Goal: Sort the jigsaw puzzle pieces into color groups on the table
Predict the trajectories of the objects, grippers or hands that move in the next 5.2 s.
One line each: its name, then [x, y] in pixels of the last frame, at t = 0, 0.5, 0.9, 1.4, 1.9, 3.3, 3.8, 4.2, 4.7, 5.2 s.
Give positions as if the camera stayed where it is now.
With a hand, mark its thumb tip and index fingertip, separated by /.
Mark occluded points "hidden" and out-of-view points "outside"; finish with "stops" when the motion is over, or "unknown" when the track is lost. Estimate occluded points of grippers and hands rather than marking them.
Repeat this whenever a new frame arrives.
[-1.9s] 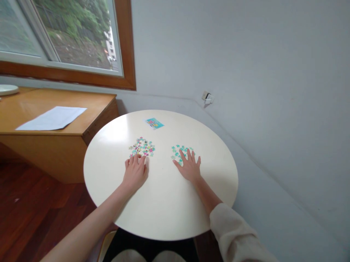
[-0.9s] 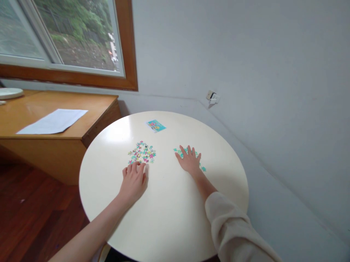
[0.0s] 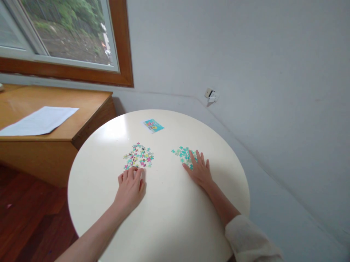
pile of teal puzzle pieces: [185, 156] [185, 153] [184, 150] [180, 147] [180, 147] hidden [180, 145] hidden hidden hidden
pile of multicolored puzzle pieces: [139, 156] [139, 156] [139, 156] [139, 156] [139, 156] [142, 157] [151, 164] [152, 167] [155, 170] [161, 173]
left hand: [140, 180]/[143, 172] [140, 180]/[143, 171] [140, 179]/[144, 171] [140, 179]/[144, 171] [144, 178]/[138, 163] [151, 163]/[153, 151] [159, 172]/[161, 158] [158, 169]/[161, 156] [159, 172]/[164, 159] [166, 177]/[171, 165]
right hand: [184, 164]/[190, 151] [174, 157]/[176, 146] [172, 151]/[174, 143] [177, 148]/[180, 138] [178, 153]/[182, 142] unknown

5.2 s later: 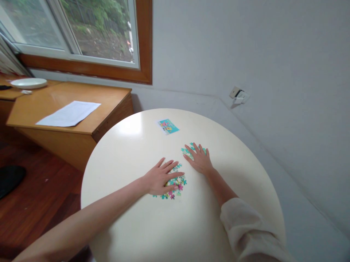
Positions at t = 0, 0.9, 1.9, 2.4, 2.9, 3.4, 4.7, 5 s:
pile of teal puzzle pieces: hidden [185, 149] [169, 145] [169, 145] [162, 145] [144, 152] stops
pile of multicolored puzzle pieces: [172, 181] [174, 182] [188, 190] [190, 190] [193, 179] [196, 171] [200, 175] [200, 172]
left hand: [178, 188]/[184, 174] [177, 193]/[181, 171] [196, 203]/[194, 176] [195, 190]/[191, 170] unknown

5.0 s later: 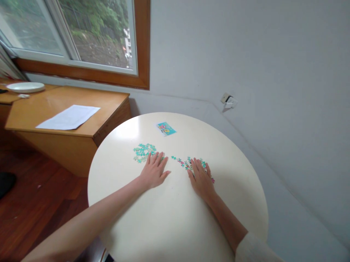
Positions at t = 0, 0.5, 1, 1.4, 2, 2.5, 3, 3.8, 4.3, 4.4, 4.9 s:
pile of teal puzzle pieces: [144, 153] [145, 152] [147, 152] [156, 152] [157, 151] [158, 150] [160, 149] [158, 154] stops
pile of multicolored puzzle pieces: [196, 169] [201, 168] [199, 166] [198, 164] [197, 160] [199, 159] [201, 158] [203, 166] stops
left hand: [170, 171]/[169, 158] [173, 164]/[170, 153] [154, 156]/[147, 142] [167, 160]/[161, 146] [168, 158]/[165, 148] [169, 156]/[167, 147] [167, 154]/[167, 146] [166, 206]/[171, 184] stops
right hand: [189, 170]/[190, 160] [181, 168]/[183, 157] [193, 176]/[200, 161] [190, 169]/[194, 155] [187, 165]/[188, 154] [185, 161]/[186, 151] [193, 159]/[192, 152] [181, 206]/[180, 186] stops

